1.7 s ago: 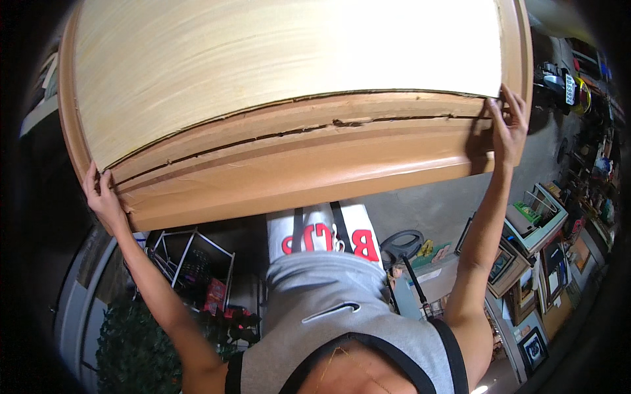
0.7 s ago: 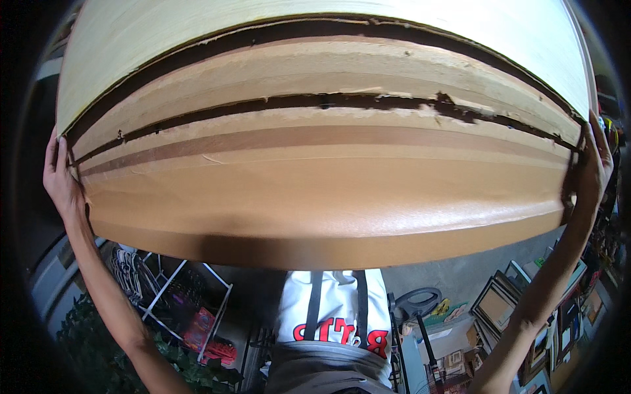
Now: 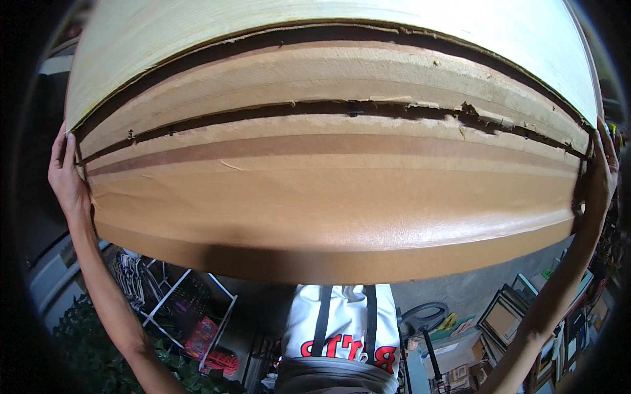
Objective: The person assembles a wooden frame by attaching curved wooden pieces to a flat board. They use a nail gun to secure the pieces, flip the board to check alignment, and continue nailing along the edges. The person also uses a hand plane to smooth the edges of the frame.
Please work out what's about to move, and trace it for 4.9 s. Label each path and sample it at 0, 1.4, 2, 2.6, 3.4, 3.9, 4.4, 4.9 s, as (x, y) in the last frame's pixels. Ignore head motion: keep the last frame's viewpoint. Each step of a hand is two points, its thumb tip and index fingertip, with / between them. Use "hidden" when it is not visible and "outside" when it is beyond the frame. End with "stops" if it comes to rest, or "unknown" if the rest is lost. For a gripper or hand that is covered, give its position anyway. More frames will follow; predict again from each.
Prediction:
pale plywood backing board: (315, 9) (169, 21) (66, 124) (66, 97) (71, 92) (79, 84) (88, 73) (88, 73)
left hand: (70, 136)/(68, 124) (78, 215)/(64, 212) (81, 226)/(67, 221) (118, 289)/(125, 300) (106, 304)/(120, 322) (108, 295)/(119, 317) (111, 270)/(113, 301) (123, 262)/(117, 297)
right hand: (597, 137)/(598, 120) (445, 265)/(465, 238) unknown

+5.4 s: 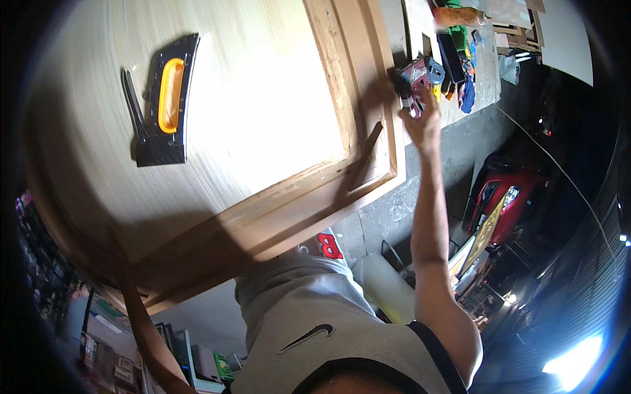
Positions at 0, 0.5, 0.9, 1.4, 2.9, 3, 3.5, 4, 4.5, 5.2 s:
maroon nail gun (framing point driver): (414, 84) (427, 92) (402, 198) (350, 201) (352, 202) (353, 202) (357, 200) (372, 228) (348, 246) (335, 243)
left hand: (107, 228)/(80, 234) (110, 229)/(75, 244) (302, 159)/(312, 137) (306, 169)/(320, 152) (307, 181)/(328, 154) (308, 180)/(328, 154) (312, 177)/(328, 154) (319, 170)/(326, 155) (296, 134)/(306, 126) (283, 124)/(289, 118)
right hand: (398, 109)/(413, 81) (429, 120)/(429, 99) (392, 238)/(390, 200) (351, 241)/(348, 207) (351, 246)/(352, 216) (352, 246)/(352, 216) (352, 242)/(354, 215) (364, 270)/(364, 238) (343, 276)/(345, 252) (330, 268)/(332, 247)

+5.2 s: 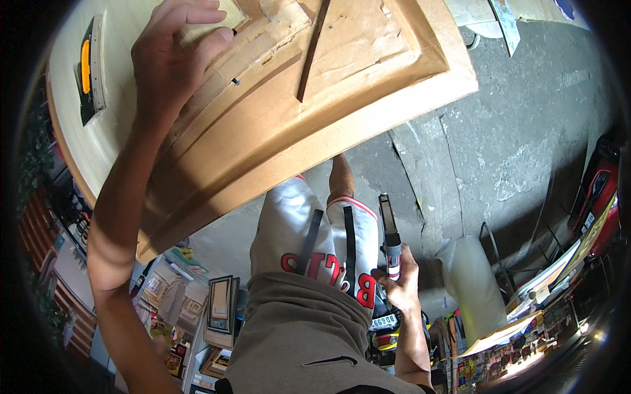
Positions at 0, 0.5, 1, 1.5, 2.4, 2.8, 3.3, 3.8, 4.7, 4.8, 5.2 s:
maroon nail gun (framing point driver): (390, 239) (392, 240) (347, 258) (272, 176) (279, 178) (266, 171) (360, 279) (390, 272) (200, 205) (202, 203) (213, 205)
left hand: (214, 33)/(213, 20) (219, 37)/(218, 17) (171, 110)/(161, 85) (199, 118)/(172, 104) (197, 116)/(177, 95) (195, 113)/(173, 91) (188, 96)/(170, 82) (190, 93)/(167, 79) (167, 149)/(149, 135) (169, 148)/(152, 133) (172, 147)/(157, 130)
right hand: (375, 276)/(387, 243) (377, 279)/(389, 246) (334, 333)/(344, 268) (258, 276)/(268, 201) (258, 280)/(271, 205) (255, 267)/(265, 229) (337, 334)/(352, 282) (376, 317)/(386, 276) (210, 287)/(204, 227) (208, 282)/(206, 223) (213, 283)/(213, 219)

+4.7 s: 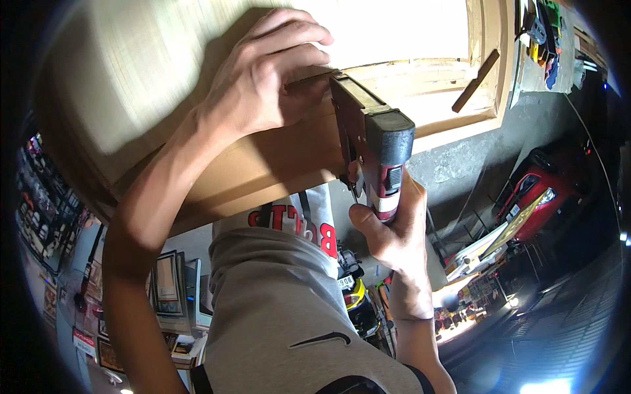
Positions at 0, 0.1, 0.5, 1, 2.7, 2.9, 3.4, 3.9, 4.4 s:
maroon nail gun (framing point driver): (371, 138) (375, 136) (380, 140) (385, 143) (416, 220) (420, 197) (396, 155) (397, 143) (391, 150)
left hand: (314, 78)/(330, 59) (317, 79)/(334, 59) (325, 79)/(337, 59) (327, 81)/(342, 58) (347, 105)/(346, 54) (342, 89)/(348, 52) (328, 86)/(348, 52) unknown
right hand: (358, 213)/(365, 157) (361, 207)/(368, 154) (363, 208)/(373, 151) (369, 208)/(373, 161) (423, 256)/(424, 204) (409, 252)/(396, 201) (374, 213)/(383, 162) (375, 207)/(389, 148) (370, 213)/(385, 153)

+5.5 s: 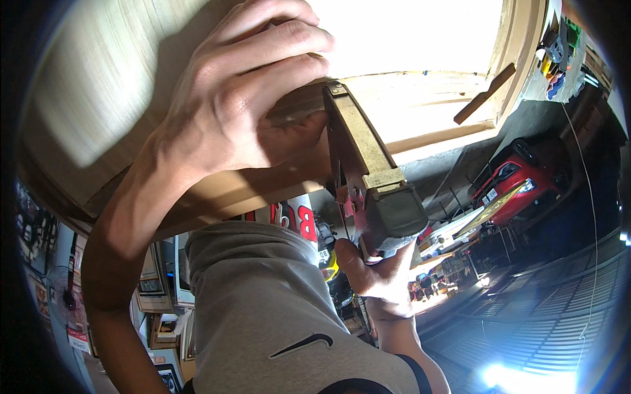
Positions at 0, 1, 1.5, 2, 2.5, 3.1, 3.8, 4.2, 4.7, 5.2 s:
maroon nail gun (framing point driver): (370, 177) (373, 179) (373, 177) (375, 177) (365, 192) (342, 216) (345, 215) (325, 188) (330, 165) (332, 171)
right hand: (336, 248)/(363, 182) (337, 245)/(363, 184) (337, 244)/(364, 180) (338, 239)/(363, 186) (344, 250)/(359, 204) (322, 258)/(334, 217) (331, 248)/(339, 221) (315, 242)/(323, 196) (311, 228)/(320, 180) (312, 233)/(320, 184)

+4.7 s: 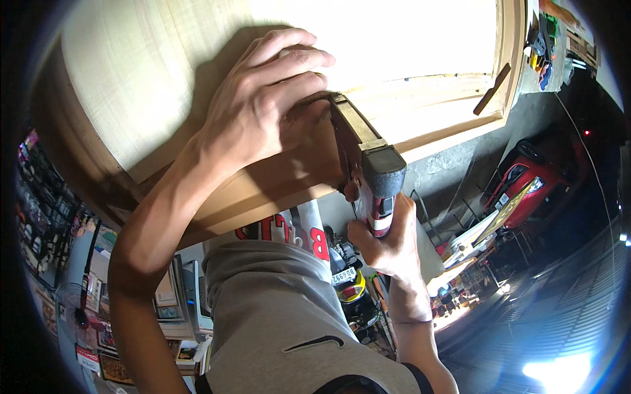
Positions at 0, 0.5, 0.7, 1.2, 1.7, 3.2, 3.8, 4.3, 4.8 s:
maroon nail gun (framing point driver): (369, 160) (371, 166) (371, 168) (373, 188) (363, 231) (327, 193) (322, 193) (342, 248) (330, 249)
right hand: (354, 225)/(359, 175) (355, 230)/(360, 179) (354, 230)/(361, 183) (359, 248)/(367, 200) (360, 271)/(362, 234) (322, 251)/(318, 214) (320, 249)/(319, 225) (319, 293)/(329, 252) (324, 287)/(326, 258)

